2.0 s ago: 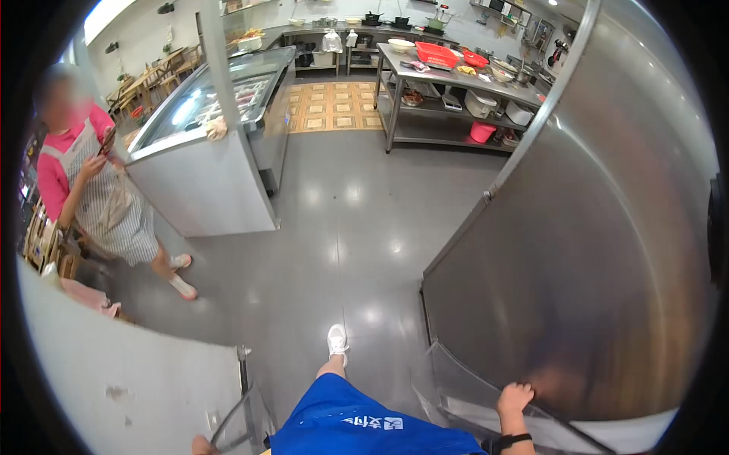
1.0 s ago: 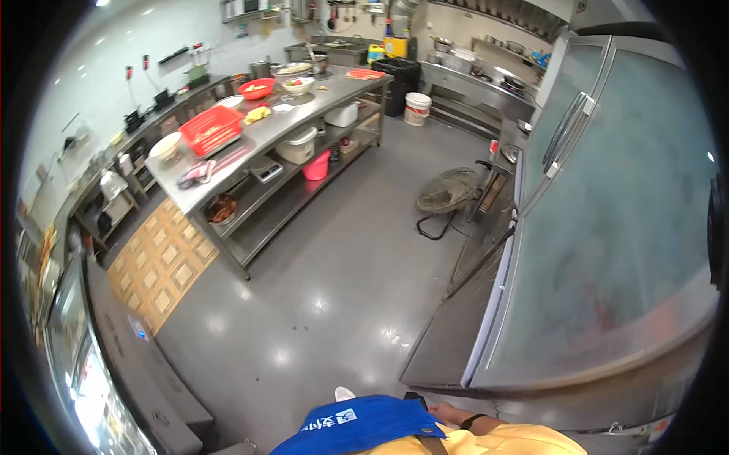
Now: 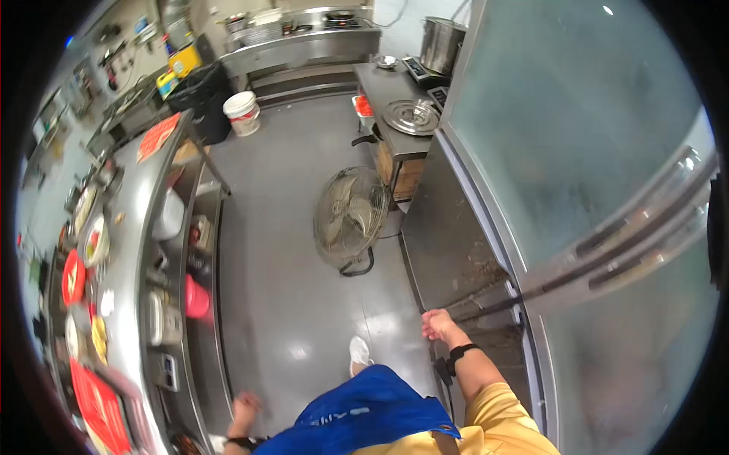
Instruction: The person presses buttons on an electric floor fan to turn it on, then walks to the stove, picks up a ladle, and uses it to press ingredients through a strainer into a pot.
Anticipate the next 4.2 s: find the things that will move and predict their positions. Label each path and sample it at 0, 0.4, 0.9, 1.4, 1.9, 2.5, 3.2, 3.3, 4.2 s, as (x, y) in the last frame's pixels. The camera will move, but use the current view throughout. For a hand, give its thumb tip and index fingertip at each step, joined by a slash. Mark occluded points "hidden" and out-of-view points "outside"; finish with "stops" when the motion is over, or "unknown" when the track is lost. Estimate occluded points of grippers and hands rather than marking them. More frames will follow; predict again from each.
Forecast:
black metal floor fan: (350, 217) (350, 217) (350, 217) (352, 216) (346, 215) (337, 213) (323, 210) (322, 212) (331, 209)
left hand: (253, 396)/(253, 397) (249, 360)/(250, 362) (265, 279)/(265, 281) (291, 265)/(288, 279) (294, 266)/(292, 277) (316, 238)/(312, 239) (360, 204)/(349, 193) (357, 205)/(352, 197) (367, 202)/(363, 197)
right hand: (423, 320)/(421, 318) (407, 239)/(405, 238) (404, 208)/(400, 216) (394, 198)/(388, 202) (378, 195)/(377, 200) (367, 190)/(365, 197) (350, 192)/(348, 194) (351, 196)/(349, 198) (353, 188)/(354, 193)

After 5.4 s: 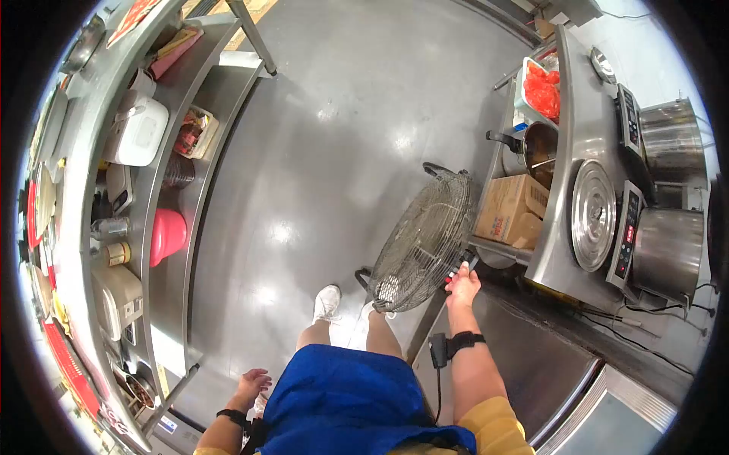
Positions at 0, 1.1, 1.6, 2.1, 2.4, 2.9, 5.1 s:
black metal floor fan: (424, 241) (427, 202) (438, 205) (440, 212) (442, 210) (439, 209) hidden
left hand: (266, 379)/(267, 373) (273, 390)/(277, 386) (269, 389)/(274, 389) (279, 385)/(280, 381) (272, 382)/(273, 377) (244, 341)/(244, 336) outside
right hand: (464, 262)/(461, 272) (483, 198)/(478, 202) (502, 199)/(495, 209) (505, 213)/(496, 219) (508, 220)/(501, 230) (473, 284)/(481, 292) unknown

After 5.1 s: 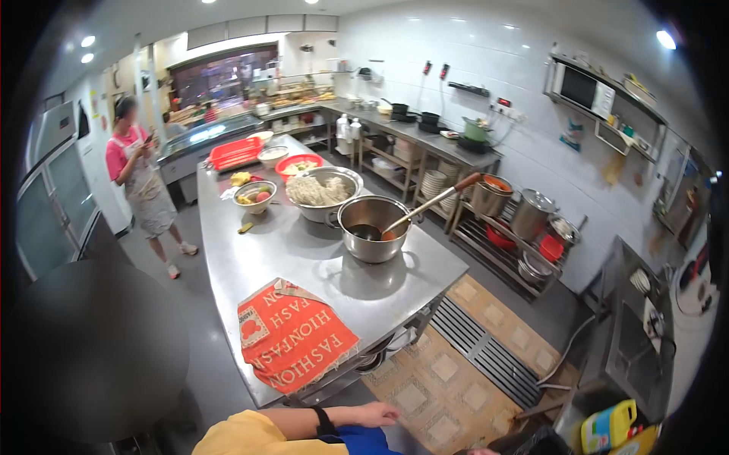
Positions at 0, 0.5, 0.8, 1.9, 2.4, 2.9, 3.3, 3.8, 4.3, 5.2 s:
left hand: (393, 423)/(397, 416) (441, 357)/(437, 359) (485, 335)/(476, 339) (495, 255)/(491, 261) (489, 252)/(487, 256) (425, 215)/(423, 221) (399, 175)/(397, 177) (375, 156)/(373, 160) (365, 137)/(365, 139) (361, 149)/(361, 151)
right hand: (476, 453)/outside (487, 416)/(486, 419) (512, 406)/(509, 412) (558, 286)/(557, 291) (517, 218)/(515, 220) (459, 183)/(457, 186) (436, 165)/(434, 168) (417, 136)/(416, 139) (430, 113)/(426, 116) (403, 102)/(402, 106)

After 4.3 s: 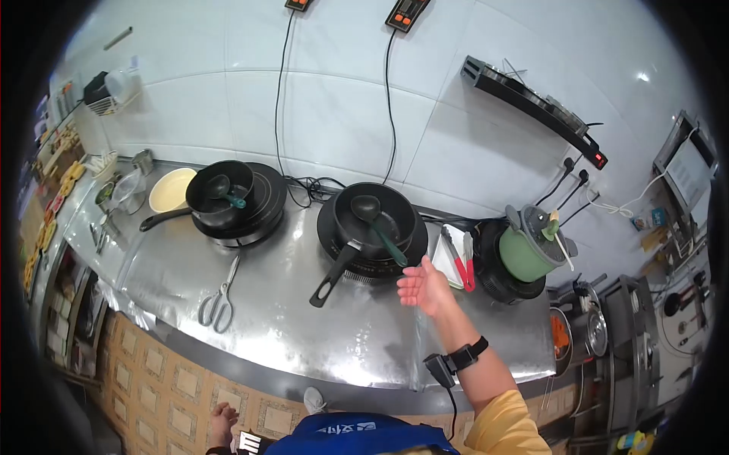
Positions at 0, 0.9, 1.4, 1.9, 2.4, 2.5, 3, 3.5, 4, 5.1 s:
dark green ladle: (229, 195) (222, 194) (243, 148) (581, 393) (572, 454) (582, 439) (602, 384) (599, 350) (601, 346) (589, 341)
left hand: (229, 410)/(231, 409) (247, 428)/(251, 429) (261, 373)/(264, 377) (324, 403)/(325, 408) (493, 442)/(489, 435) (502, 442)/(498, 436) (541, 418)/(532, 417) (549, 410)/(537, 413) (553, 399)/(537, 397) (550, 396)/(546, 392)
right hand: (427, 258)/(407, 275) (237, 189)/(240, 204) (274, 174)/(276, 184) (573, 438)/(567, 430) outside outside (598, 406)/(598, 403) (605, 365)/(601, 365) (604, 368)/(602, 366) (595, 361)/(594, 359)

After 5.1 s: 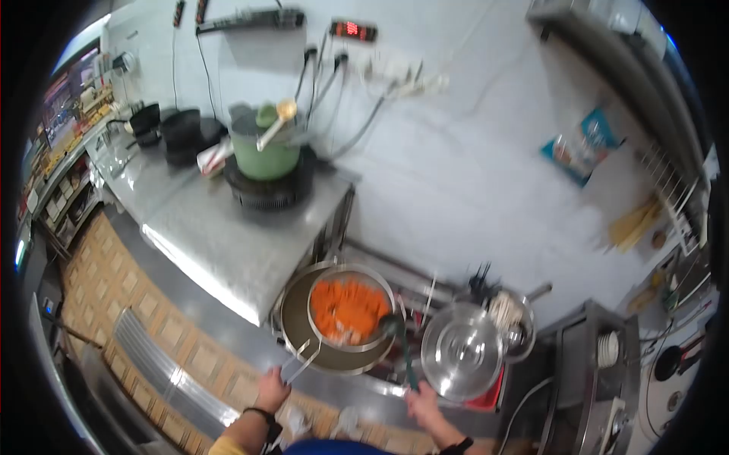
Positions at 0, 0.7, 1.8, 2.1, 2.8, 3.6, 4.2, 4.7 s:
dark green ladle: (403, 347) (401, 362) (413, 350) (398, 356) (386, 351) (368, 343) (365, 316) (366, 323)
metal strainer with orange ingredients: (351, 306) (350, 308) (348, 319) (337, 322) stops
left hand: (287, 384)/(280, 370) (288, 382)/(282, 377) (290, 400)/(281, 396) (286, 403)/(278, 399) (285, 395)/(277, 390) stops
right hand: (406, 392)/(408, 388) (401, 407)/(409, 393) (408, 396)/(412, 389) (398, 399)/(403, 390) (389, 391)/(396, 378) (379, 383)/(381, 364) (372, 354)/(376, 336) (372, 356)/(379, 339)

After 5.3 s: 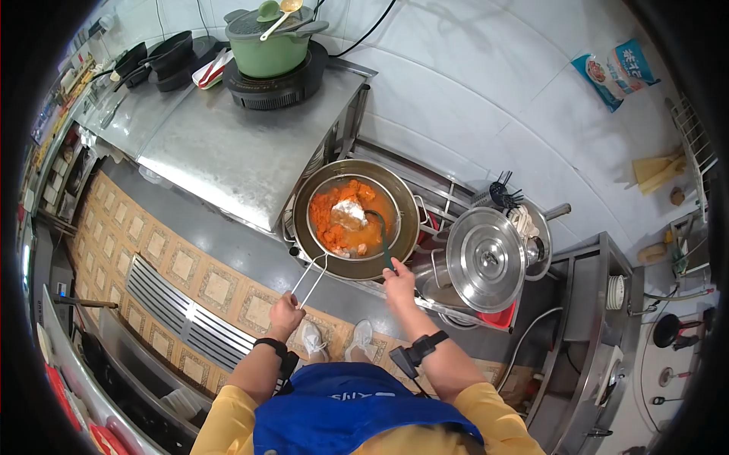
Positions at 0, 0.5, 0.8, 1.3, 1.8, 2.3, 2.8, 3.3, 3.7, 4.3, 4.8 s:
dark green ladle: (383, 237) (384, 256) (396, 233) (388, 242) (380, 243) (381, 204) (405, 233) (390, 229) (391, 222) (388, 247) (386, 231)
right hand: (386, 270)/(393, 260) (402, 294)/(403, 274) (406, 271)/(409, 250) (388, 284)/(394, 265) (396, 294)/(397, 269) (386, 239)/(390, 221) (410, 272)/(418, 254) (398, 262)/(403, 247) (395, 255)/(401, 243) (404, 280)/(406, 263) (393, 264)/(401, 251)

